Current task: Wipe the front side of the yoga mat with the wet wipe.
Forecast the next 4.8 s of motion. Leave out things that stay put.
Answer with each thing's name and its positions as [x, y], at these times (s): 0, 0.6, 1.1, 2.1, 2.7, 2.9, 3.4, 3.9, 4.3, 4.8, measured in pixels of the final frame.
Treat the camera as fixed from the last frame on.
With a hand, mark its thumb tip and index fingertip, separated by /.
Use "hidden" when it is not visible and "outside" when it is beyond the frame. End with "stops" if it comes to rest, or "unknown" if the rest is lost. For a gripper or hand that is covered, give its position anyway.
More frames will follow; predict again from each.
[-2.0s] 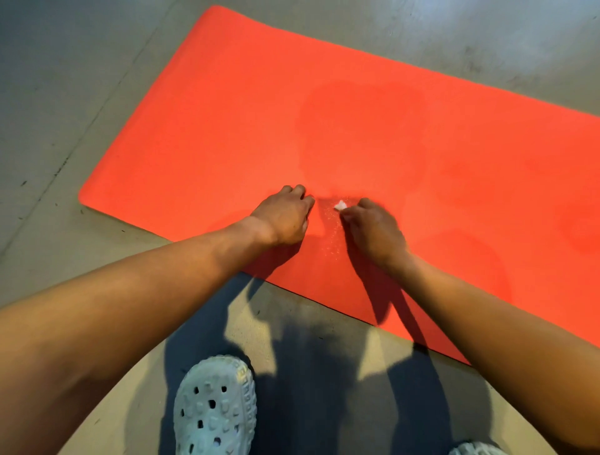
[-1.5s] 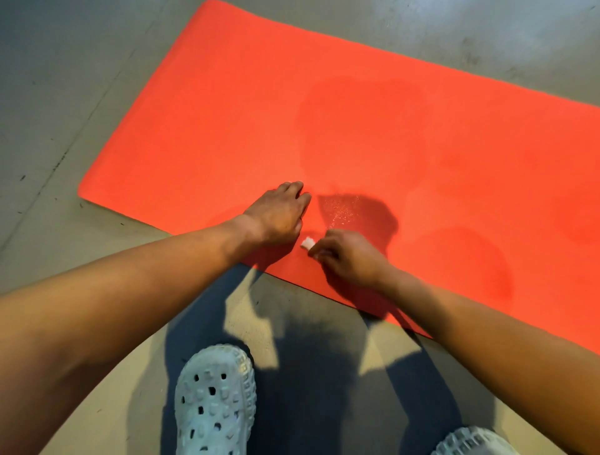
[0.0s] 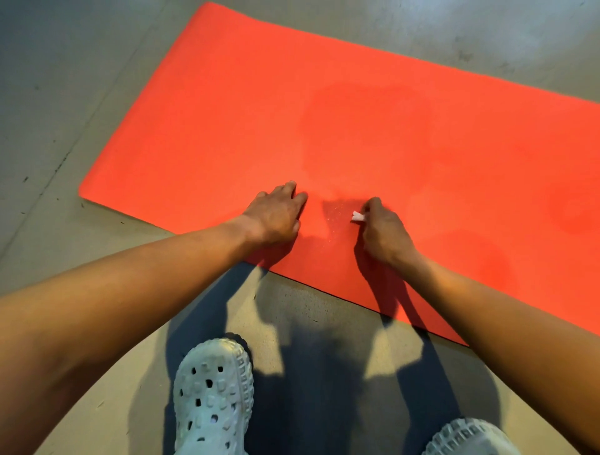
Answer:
white wet wipe: [358, 217] [340, 211] [341, 211] [336, 178] [311, 181] [305, 182] [339, 157] [281, 203] [313, 174] [312, 178]
left hand: [296, 222]/[300, 200] [299, 255]/[291, 197] [280, 274]/[297, 212] [334, 177]/[329, 180] [294, 180]/[293, 173] [289, 174]/[287, 166] [286, 175]/[285, 173] [269, 199]/[269, 176] stops
right hand: [371, 225]/[367, 218] [342, 215]/[333, 216] [346, 211]/[342, 207] [338, 175]/[336, 166] [314, 177]/[322, 181] [301, 195]/[309, 180] [333, 160]/[340, 154] [289, 216]/[285, 211] [317, 196]/[309, 190] [322, 186]/[316, 188]

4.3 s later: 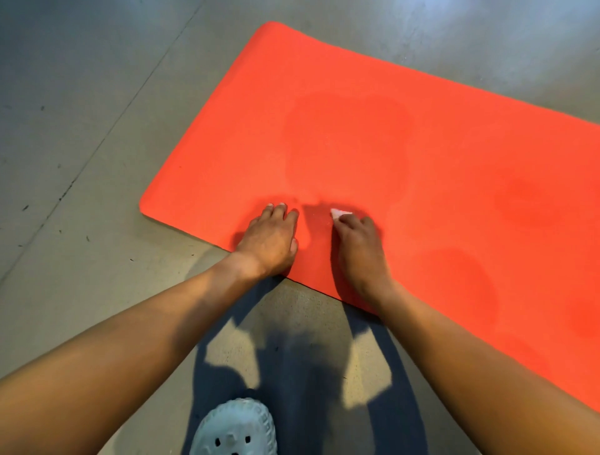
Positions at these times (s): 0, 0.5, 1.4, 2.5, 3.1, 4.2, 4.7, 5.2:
white wet wipe: [339, 214] [338, 218] [320, 221] [309, 215] [336, 230] [336, 234] [340, 238] [313, 239]
left hand: [292, 239]/[291, 213] [288, 238]/[289, 212] [285, 239]/[288, 215] [285, 238]/[288, 212] [292, 242]/[291, 215] [334, 211]/[330, 224] [317, 218]/[306, 217] [297, 239]/[290, 214]
right hand: [344, 237]/[335, 230] [349, 226]/[342, 228] [335, 229]/[330, 235] [321, 232]/[314, 225] [339, 246]/[334, 244] [339, 251]/[344, 225] [344, 242]/[355, 243] [328, 277]/[314, 255]

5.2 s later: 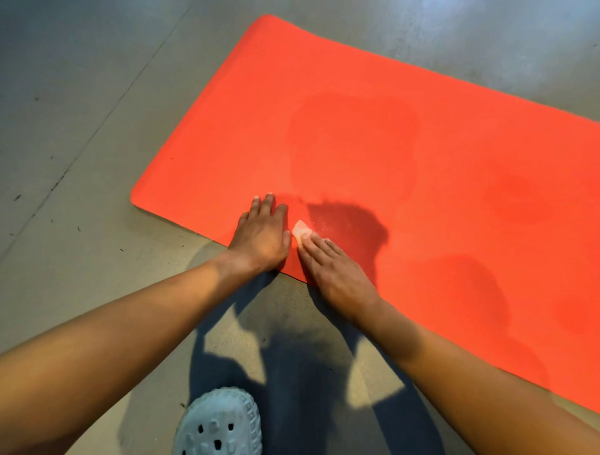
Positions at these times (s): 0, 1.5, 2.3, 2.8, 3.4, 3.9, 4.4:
white wet wipe: [302, 232] [310, 229] [263, 231] [221, 224] [192, 197] [161, 218] [153, 222]
left hand: [286, 232]/[281, 206] [239, 238]/[238, 226] [233, 233]/[230, 222] [212, 204]/[210, 199] [165, 193]/[162, 191] [138, 197]/[146, 192] [130, 195]/[138, 211]
right hand: [316, 269]/[303, 247] [310, 246]/[305, 240] [272, 244]/[274, 250] [224, 227]/[223, 235] [193, 196]/[194, 201] [161, 222]/[166, 226] [154, 228]/[156, 235]

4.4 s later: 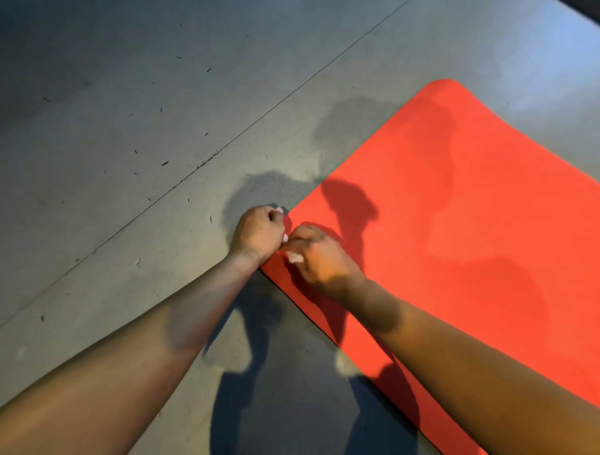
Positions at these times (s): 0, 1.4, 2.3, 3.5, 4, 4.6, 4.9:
white wet wipe: [292, 250] [356, 242] [321, 284] [325, 246] [338, 236] [405, 261] [477, 238]
left hand: [275, 210]/[278, 230] [271, 240]/[270, 233] [292, 245]/[287, 214] [301, 221]/[305, 209] [307, 231]/[300, 211] [355, 256]/[364, 224] [404, 259]/[403, 222]
right hand: [292, 258]/[289, 263] [365, 250]/[359, 249] [336, 290]/[322, 288] [336, 256]/[326, 249] [358, 244]/[341, 239] [416, 281]/[416, 286] [488, 256]/[479, 251]

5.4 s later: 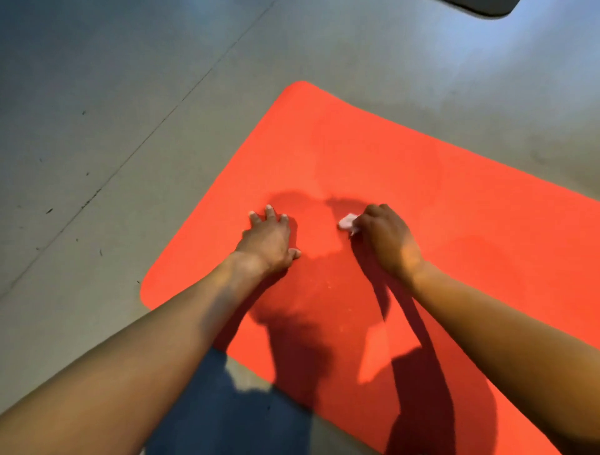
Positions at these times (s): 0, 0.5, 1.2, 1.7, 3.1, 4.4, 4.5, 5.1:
white wet wipe: [349, 223] [315, 289] [338, 240] [321, 258] [365, 231] [382, 158] [347, 188] [357, 175]
left hand: [297, 253]/[280, 215] [296, 251]/[281, 213] [297, 252]/[284, 216] [296, 252]/[286, 218] [293, 253]/[282, 228] [332, 199]/[306, 164] [333, 198]/[307, 163] [333, 197]/[306, 159]
right hand: [363, 229]/[358, 231] [320, 293]/[323, 294] [345, 251]/[343, 254] [332, 262]/[332, 263] [377, 237]/[369, 235] [385, 175]/[372, 172] [357, 195]/[351, 197] [364, 180]/[357, 183]

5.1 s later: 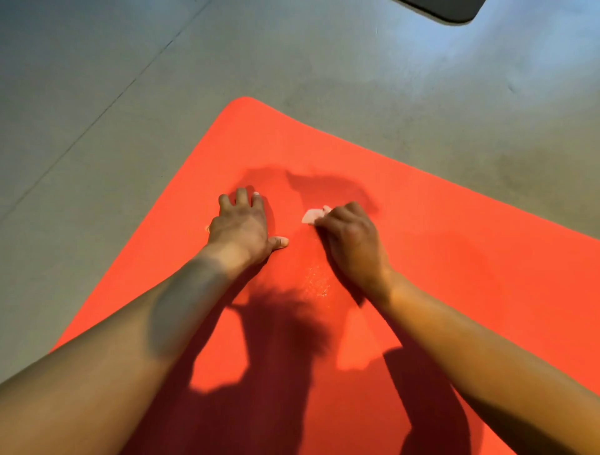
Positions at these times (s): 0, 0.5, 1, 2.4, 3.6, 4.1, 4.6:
white wet wipe: [315, 216] [337, 198] [324, 192] [313, 184] [261, 123] [263, 122] [237, 127]
left hand: [288, 241]/[254, 194] [287, 239]/[254, 193] [288, 239]/[258, 198] [266, 247]/[230, 196] [263, 241]/[228, 182] stops
right hand: [323, 223]/[315, 226] [343, 213]/[330, 206] [332, 212]/[324, 213] [325, 201]/[319, 206] [274, 132]/[269, 142] [278, 139]/[270, 143] [259, 135]/[247, 133]

